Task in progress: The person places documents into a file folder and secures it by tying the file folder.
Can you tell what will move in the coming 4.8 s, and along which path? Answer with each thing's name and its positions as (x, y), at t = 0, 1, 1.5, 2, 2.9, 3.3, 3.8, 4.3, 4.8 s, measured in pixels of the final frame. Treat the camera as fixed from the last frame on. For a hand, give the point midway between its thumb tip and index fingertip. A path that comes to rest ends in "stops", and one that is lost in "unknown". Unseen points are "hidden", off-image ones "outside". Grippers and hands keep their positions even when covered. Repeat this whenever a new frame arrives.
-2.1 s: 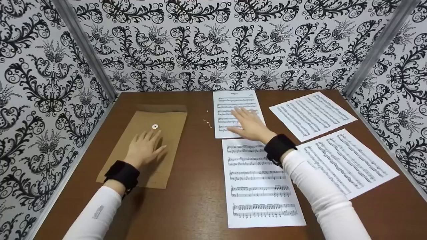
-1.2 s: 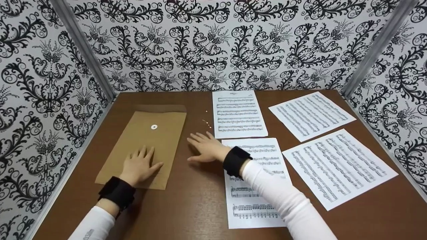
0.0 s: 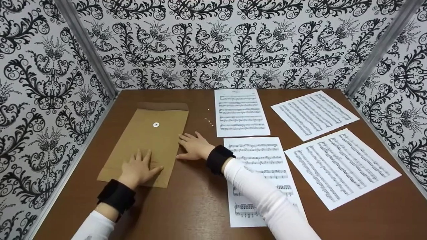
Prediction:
brown string-tie file folder: (147, 143) (150, 144) (154, 146) (157, 148) (160, 151) stops
right hand: (178, 150) (180, 155) (181, 160) (182, 168) (180, 176) (181, 166) (187, 152) stops

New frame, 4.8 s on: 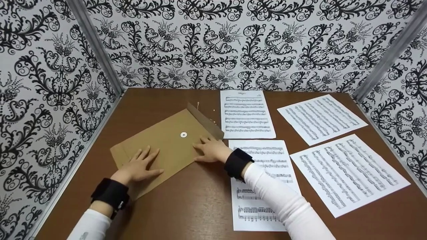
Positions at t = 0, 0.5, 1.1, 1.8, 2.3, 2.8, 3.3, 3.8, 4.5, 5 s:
brown string-tie file folder: (165, 151) (166, 148) (168, 150) (168, 150) (168, 150) (168, 150) (169, 150) (169, 150) (170, 147) (170, 143)
left hand: (162, 162) (164, 156) (167, 152) (169, 152) unknown
right hand: (194, 153) (194, 164) (191, 178) (197, 167) (213, 146) (216, 148) (213, 157) (214, 158) (215, 146) (215, 143)

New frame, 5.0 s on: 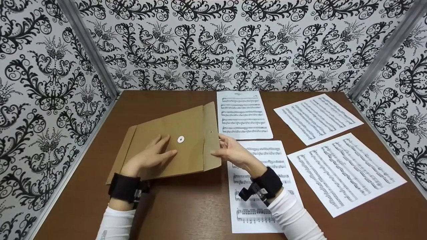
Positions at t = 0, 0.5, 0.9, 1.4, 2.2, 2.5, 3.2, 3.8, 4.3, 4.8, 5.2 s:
left hand: (174, 145) (194, 145) (198, 146) (201, 146) (197, 144) (195, 146) (191, 148) (189, 147) (186, 139) (183, 134) (186, 135)
right hand: (212, 145) (213, 145) (212, 145) (213, 145) (209, 148) (208, 149) (204, 148) (201, 143) stops

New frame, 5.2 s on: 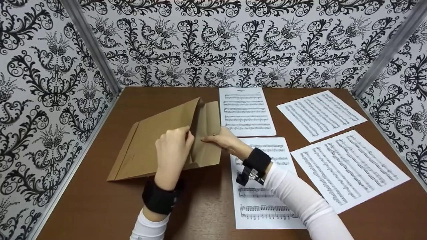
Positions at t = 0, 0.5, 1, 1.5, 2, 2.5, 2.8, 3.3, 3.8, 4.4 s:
left hand: (190, 132) (192, 141) (195, 143) (198, 146) (200, 150) (203, 152) (205, 150) (217, 150) (230, 162) (240, 182)
right hand: (205, 139) (208, 140) (207, 142) (207, 142) (206, 142) (210, 140) (217, 137) (232, 139) (252, 147) (281, 153)

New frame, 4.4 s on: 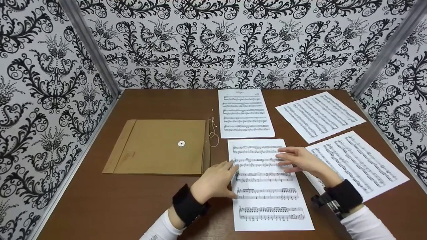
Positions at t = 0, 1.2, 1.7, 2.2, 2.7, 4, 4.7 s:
white sheet music page: (264, 180) (264, 180) (264, 180) (266, 179) (266, 178) (267, 169) (261, 155)
right hand: (280, 155) (297, 160) (296, 160) (291, 162) (281, 168) (280, 158) (278, 145)

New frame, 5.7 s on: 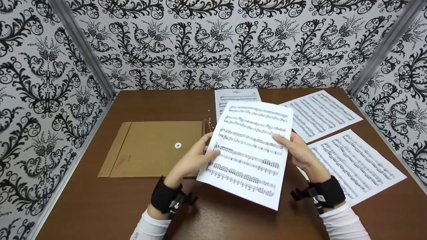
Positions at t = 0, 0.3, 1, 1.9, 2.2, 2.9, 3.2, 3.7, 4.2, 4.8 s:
white sheet music page: (248, 150) (247, 157) (241, 162) (239, 163) (243, 160) (250, 141) (251, 135) (241, 137) (240, 140) (240, 150)
left hand: (220, 143) (219, 147) (213, 151) (213, 154) (212, 155) (209, 141) (213, 141) (213, 139) (208, 136) (209, 143)
right hand: (272, 135) (276, 134) (280, 134) (281, 140) (286, 136) (297, 129) (297, 127) (289, 131) (281, 140) (282, 139)

